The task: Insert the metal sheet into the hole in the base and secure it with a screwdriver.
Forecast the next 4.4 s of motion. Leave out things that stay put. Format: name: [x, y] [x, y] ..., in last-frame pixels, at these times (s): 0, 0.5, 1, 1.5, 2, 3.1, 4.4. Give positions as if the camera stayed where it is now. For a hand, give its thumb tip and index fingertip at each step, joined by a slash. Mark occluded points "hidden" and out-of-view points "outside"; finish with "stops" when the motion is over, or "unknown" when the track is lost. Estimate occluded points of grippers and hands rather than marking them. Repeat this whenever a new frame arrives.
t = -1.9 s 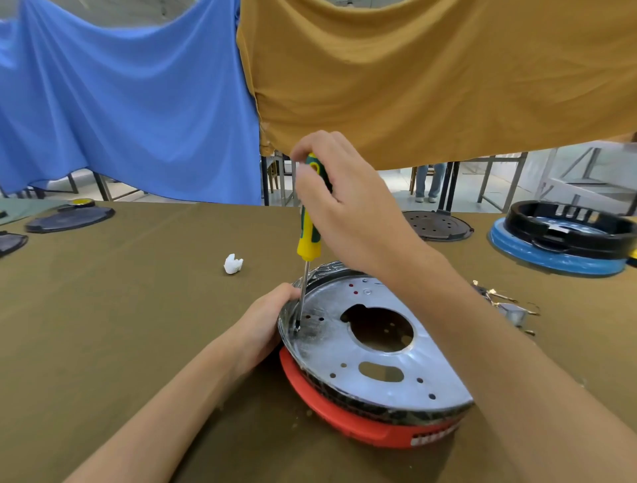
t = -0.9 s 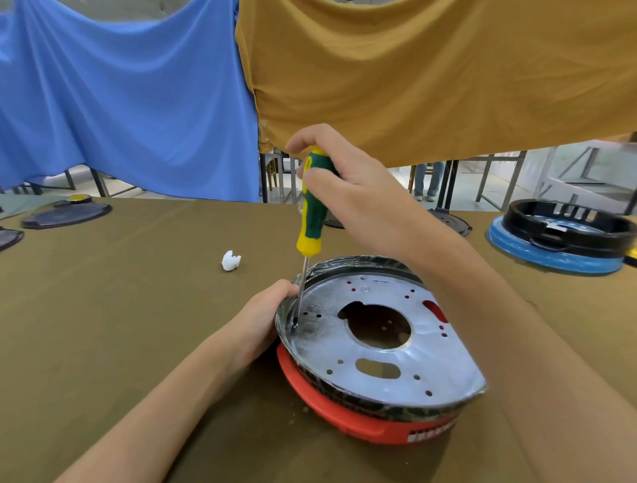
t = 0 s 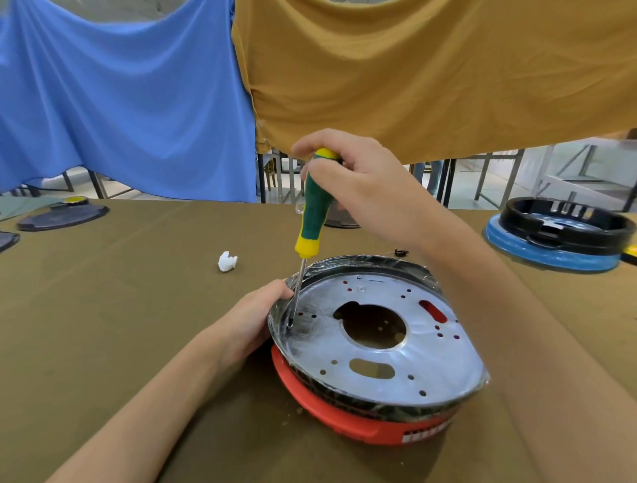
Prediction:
left hand: [292, 297]/[310, 301] [299, 303]/[323, 307] [287, 307]/[299, 310] [287, 305]/[309, 304] [286, 308]/[307, 307] [287, 308]/[297, 311] [286, 306]/[298, 309]
right hand: [314, 161]/[293, 161] [306, 174]/[289, 163] [296, 168]/[292, 171] [294, 168]/[300, 176] [301, 168]/[319, 179] [285, 161]/[310, 178] [309, 183]/[304, 175]

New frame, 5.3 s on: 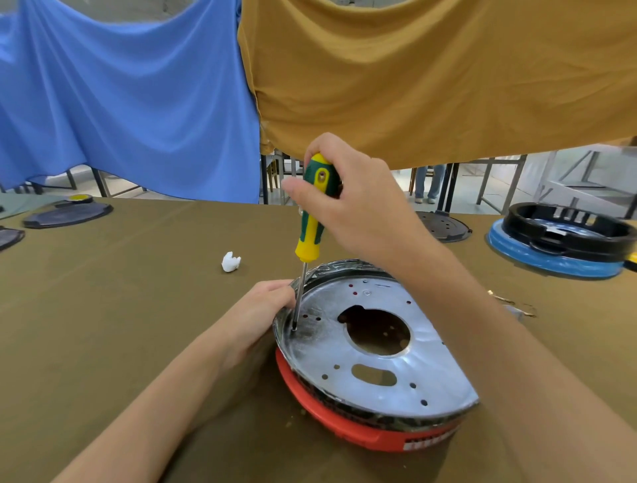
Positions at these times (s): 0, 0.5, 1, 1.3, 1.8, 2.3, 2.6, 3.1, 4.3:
green and yellow screwdriver: [310, 237] [313, 235] [313, 240] [304, 238] [304, 239] [320, 215] [454, 184] [463, 272] [510, 260]
round metal plate on red base: [376, 354] [375, 354] [374, 356] [374, 355] [374, 355] [380, 353] [362, 303] [343, 274] [328, 258]
left hand: [291, 305]/[301, 313] [290, 308]/[299, 313] [291, 307]/[302, 312] [293, 305]/[301, 314] [296, 304]/[311, 307] [296, 303]/[302, 317] [270, 276]/[270, 286] [267, 270]/[279, 272] [270, 289]/[279, 280]
right hand: [284, 177]/[308, 179] [295, 180]/[305, 174] [297, 170]/[317, 173] [281, 180]/[293, 169] [280, 172]/[299, 173] [259, 144]/[305, 138] [489, 127]/[502, 147] [461, 260]/[442, 274] [469, 265]/[476, 273]

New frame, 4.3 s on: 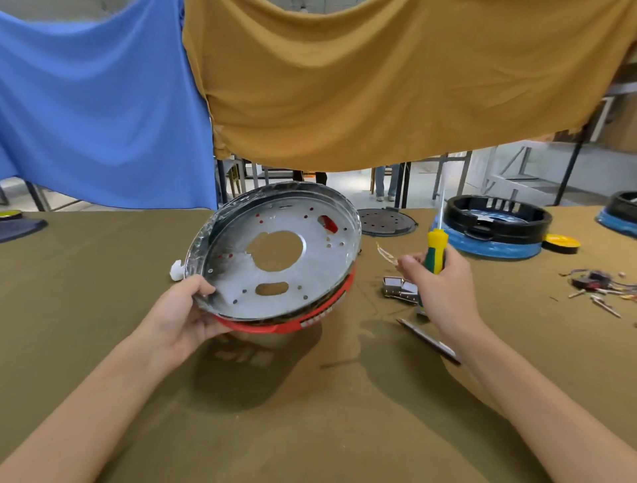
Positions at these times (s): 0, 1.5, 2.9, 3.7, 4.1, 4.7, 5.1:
green and yellow screwdriver: [436, 247] [437, 255] [445, 253] [442, 265] [488, 309] [411, 246] [316, 255]
round metal plate on red base: [274, 258] [321, 244] [323, 226] [286, 240] [300, 261] [312, 250] [321, 244]
small silver screw: [495, 354] [495, 354] [495, 354] [495, 354] [497, 356] [417, 339] [363, 327]
left hand: [215, 293]/[224, 283] [278, 319]/[277, 274] [285, 306]/[276, 264] [255, 289]/[254, 269] [258, 281]/[260, 274] [269, 284]/[273, 277] [283, 297]/[281, 271]
right hand: [403, 255]/[409, 261] [397, 272]/[405, 263] [397, 264]/[411, 250] [414, 275]/[426, 285] [486, 348]/[486, 337] [373, 283]/[388, 283] [293, 288]/[307, 281]

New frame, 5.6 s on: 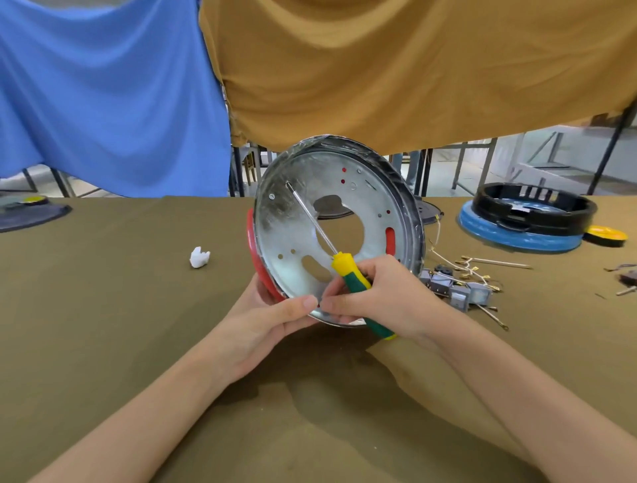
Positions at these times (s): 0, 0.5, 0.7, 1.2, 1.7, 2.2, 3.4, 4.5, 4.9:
green and yellow screwdriver: [346, 268] [345, 281] [343, 284] [344, 282] [347, 276] [351, 272] [391, 233] [406, 239] [445, 223]
round metal plate on red base: [336, 232] [346, 233] [345, 233] [338, 234] [336, 233] [337, 235] [327, 241] [370, 320] [367, 360]
left hand: [317, 302]/[316, 258] [331, 316]/[326, 261] [328, 319]/[328, 260] [313, 319]/[317, 279] [313, 309]/[323, 271] [308, 300]/[325, 277] [282, 272]/[311, 260] [280, 281]/[298, 302] [282, 318]/[271, 322]
right hand: [327, 303]/[329, 302] [334, 311]/[331, 310] [331, 311]/[334, 313] [327, 311]/[331, 314] [325, 313]/[334, 308] [328, 311]/[340, 309] [354, 253]/[374, 266] [383, 267]/[389, 265] [412, 239]/[421, 242]

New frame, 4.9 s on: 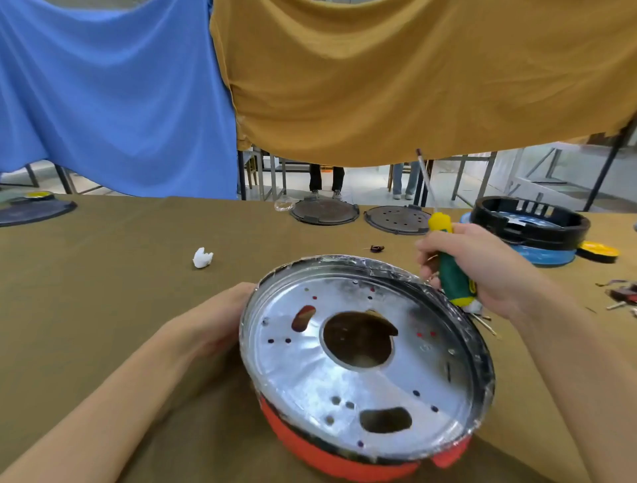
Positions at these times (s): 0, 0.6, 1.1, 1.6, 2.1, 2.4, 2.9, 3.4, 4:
green and yellow screwdriver: [443, 234] [314, 251] [300, 264] [301, 267] [295, 268] [318, 247] [352, 241] [354, 237] [336, 224]
round metal plate on red base: [364, 362] [378, 362] [380, 362] [379, 363] [377, 359] [381, 361] [352, 357] stops
left hand: [283, 320]/[274, 323] [282, 272]/[310, 298] [279, 272]/[311, 297] [280, 276]/[311, 303] [284, 278]/[304, 297] [288, 276]/[315, 291] [279, 279]/[285, 299] [272, 277]/[293, 289] [274, 276]/[281, 290]
right hand: [411, 247]/[420, 251] [304, 290]/[316, 281] [286, 306]/[300, 296] [284, 309]/[304, 296] [287, 306]/[301, 299] [305, 272]/[317, 270] [358, 258]/[346, 236] [371, 239]/[372, 220] [344, 181]/[361, 187]

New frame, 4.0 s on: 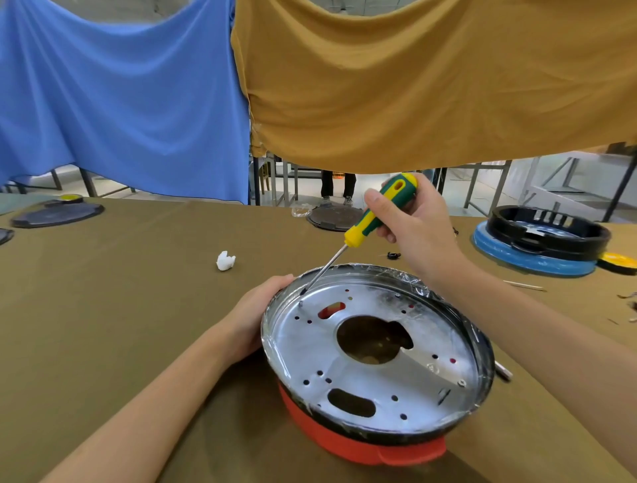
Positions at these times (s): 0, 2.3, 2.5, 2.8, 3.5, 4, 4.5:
green and yellow screwdriver: [360, 231] [323, 219] [305, 220] [311, 218] [316, 221] [311, 223] [307, 223]
right hand: [370, 190]/[386, 196] [303, 196]/[317, 162] [280, 201]/[291, 170] [279, 175]/[318, 173] [289, 164]/[326, 177] [285, 170]/[316, 174] [282, 164]/[313, 169]

